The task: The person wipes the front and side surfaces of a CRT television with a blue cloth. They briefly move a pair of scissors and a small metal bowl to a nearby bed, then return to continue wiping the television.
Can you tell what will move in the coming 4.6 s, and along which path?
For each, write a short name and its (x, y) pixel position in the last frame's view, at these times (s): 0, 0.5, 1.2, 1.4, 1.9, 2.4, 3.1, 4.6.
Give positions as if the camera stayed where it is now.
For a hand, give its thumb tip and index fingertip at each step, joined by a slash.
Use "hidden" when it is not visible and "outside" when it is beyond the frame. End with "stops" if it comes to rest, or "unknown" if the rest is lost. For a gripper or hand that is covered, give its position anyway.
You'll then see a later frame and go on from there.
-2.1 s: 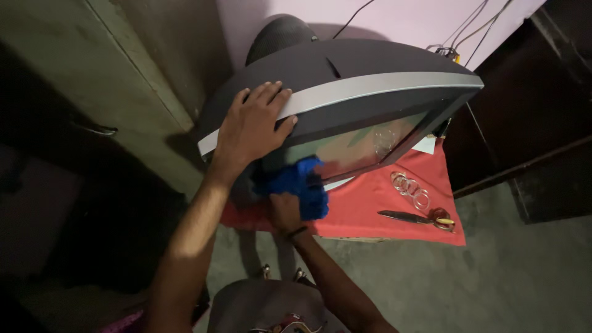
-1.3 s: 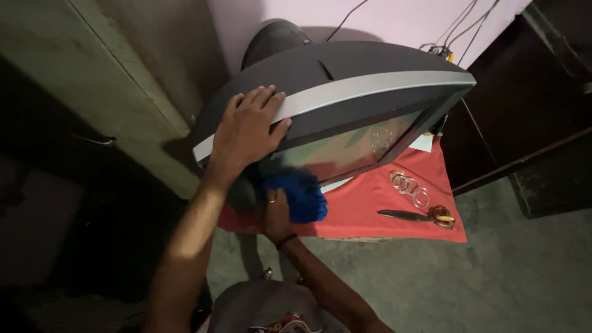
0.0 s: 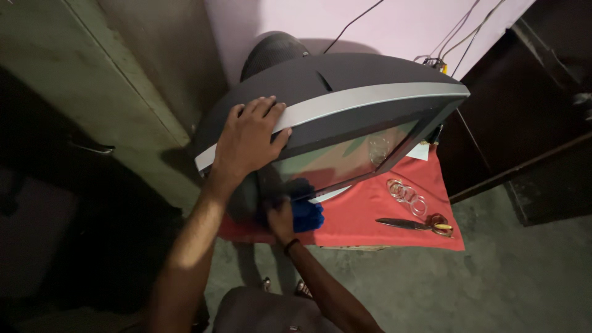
blue cloth: (303, 215) (284, 195) (283, 214) (324, 191) (349, 191) (302, 221) (283, 207) (364, 151)
left hand: (287, 131)/(280, 103) (285, 130)/(276, 102) (284, 129)/(277, 102) (286, 130)/(279, 103) (287, 132)/(281, 105) (295, 137)/(290, 114) (307, 136)/(309, 106) (317, 121)/(320, 88)
right hand: (267, 201)/(270, 194) (254, 200)/(261, 188) (306, 195)/(306, 193) (365, 165)/(373, 165) (338, 182)/(346, 175) (279, 222)/(278, 210) (319, 171)/(317, 175) (353, 135)/(358, 133)

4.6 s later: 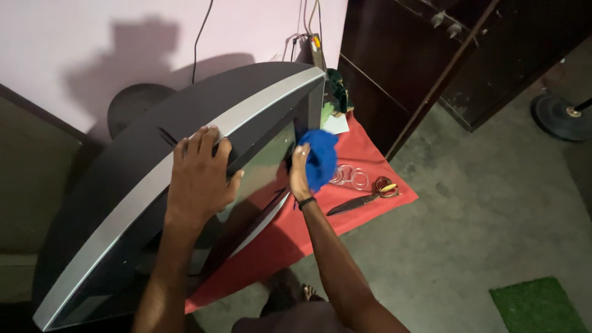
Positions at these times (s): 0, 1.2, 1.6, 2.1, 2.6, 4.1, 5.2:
blue cloth: (319, 159) (301, 160) (285, 158) (301, 162) (301, 186) (292, 196) (263, 239)
left hand: (239, 173)/(225, 142) (234, 173)/(218, 135) (247, 170)/(236, 116) (250, 168)/(234, 111) (252, 169)/(235, 113) (241, 171)/(230, 118) (230, 180)/(223, 129)
right hand: (300, 150)/(307, 144) (293, 150)/(299, 133) (252, 169)/(267, 148) (282, 148)/(288, 144) (303, 163)/(282, 161) (287, 179)/(264, 180) (267, 197)/(268, 184)

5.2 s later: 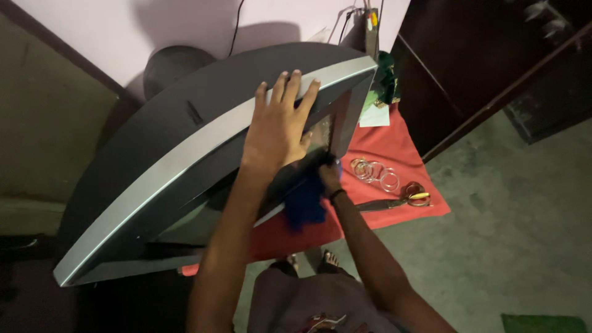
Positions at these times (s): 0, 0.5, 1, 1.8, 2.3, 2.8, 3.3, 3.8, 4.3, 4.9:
blue cloth: (307, 202) (296, 196) (316, 180) (309, 200) (313, 208) (308, 213) (324, 206) (315, 178) (300, 193) (290, 201)
left hand: (306, 137)/(314, 80) (307, 137)/(316, 82) (292, 143)/(305, 90) (289, 153)/(301, 98) (296, 159)/(307, 108) (312, 166)/(318, 102) (328, 157)/(335, 117) (321, 127)/(327, 109) (319, 124)/(322, 108) (323, 133)/(329, 110)
right hand: (318, 162)/(320, 148) (262, 216)/(266, 197) (315, 166)/(316, 163) (271, 213)/(273, 203) (316, 184)/(323, 167) (272, 217)/(273, 206) (298, 200)/(303, 197) (294, 177)/(308, 161) (285, 194)/(292, 187) (285, 188)/(294, 186)

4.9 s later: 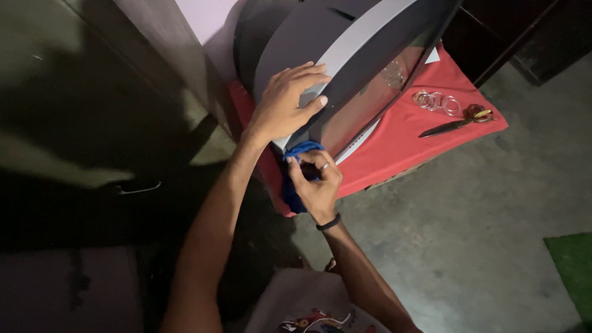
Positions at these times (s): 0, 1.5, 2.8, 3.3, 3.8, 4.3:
blue cloth: (298, 171) (290, 175) (290, 190) (295, 185) (291, 190) (287, 198)
right hand: (292, 159)/(301, 156) (288, 161)/(295, 152) (296, 168)/(301, 168) (298, 167)/(305, 166) (298, 167)/(303, 165) (296, 178)/(302, 181)

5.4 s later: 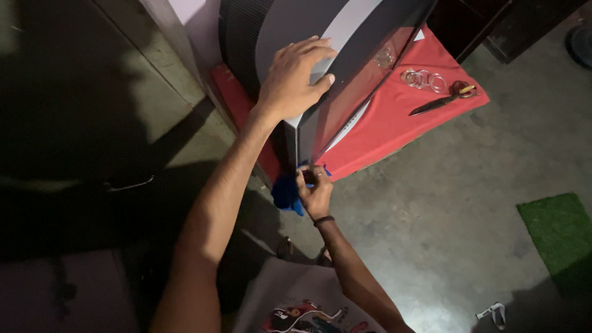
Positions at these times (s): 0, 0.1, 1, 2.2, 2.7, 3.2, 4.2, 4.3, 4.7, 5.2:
blue cloth: (290, 191) (291, 194) (297, 197) (297, 195) (298, 198) (297, 194) (299, 186) (297, 191) (299, 187) (310, 181)
left hand: (330, 80)/(331, 54) (329, 80)/(331, 56) (332, 79)/(333, 53) (336, 76)/(339, 48) (336, 73)/(340, 47) (331, 70)/(336, 43) (330, 72)/(335, 46) (329, 74)/(334, 46) (338, 70)/(344, 42) (343, 70)/(348, 38)
right hand: (299, 170)/(303, 169) (300, 172)/(303, 171) (305, 176)/(308, 176) (303, 178)/(307, 177) (303, 184)/(303, 180) (302, 178)/(302, 179) (302, 172)/(305, 173) (303, 174)/(306, 176) (303, 170)/(304, 169) (304, 165)/(308, 161)

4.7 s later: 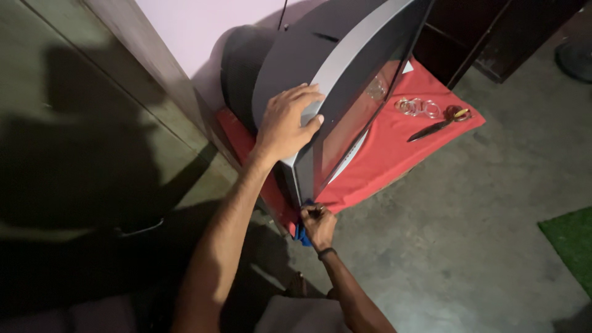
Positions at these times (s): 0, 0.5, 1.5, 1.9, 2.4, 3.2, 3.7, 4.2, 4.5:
blue cloth: (303, 228) (313, 220) (308, 234) (313, 200) (310, 220) (311, 217) (314, 224) (339, 165) (329, 199)
left hand: (319, 120)/(319, 97) (322, 119)/(321, 94) (319, 117)/(320, 95) (323, 117)/(323, 94) (324, 117)/(324, 96) (326, 123)/(327, 101) (328, 127)/(329, 108) (329, 127)/(329, 104) (321, 130)/(321, 108)
right hand: (305, 210)/(306, 209) (304, 206)/(308, 201) (306, 203)/(307, 203) (307, 184)/(312, 180) (316, 199)/(318, 196) (321, 193)/(328, 184) (318, 199)/(326, 189) (297, 196)/(322, 166) (311, 203)/(326, 186)

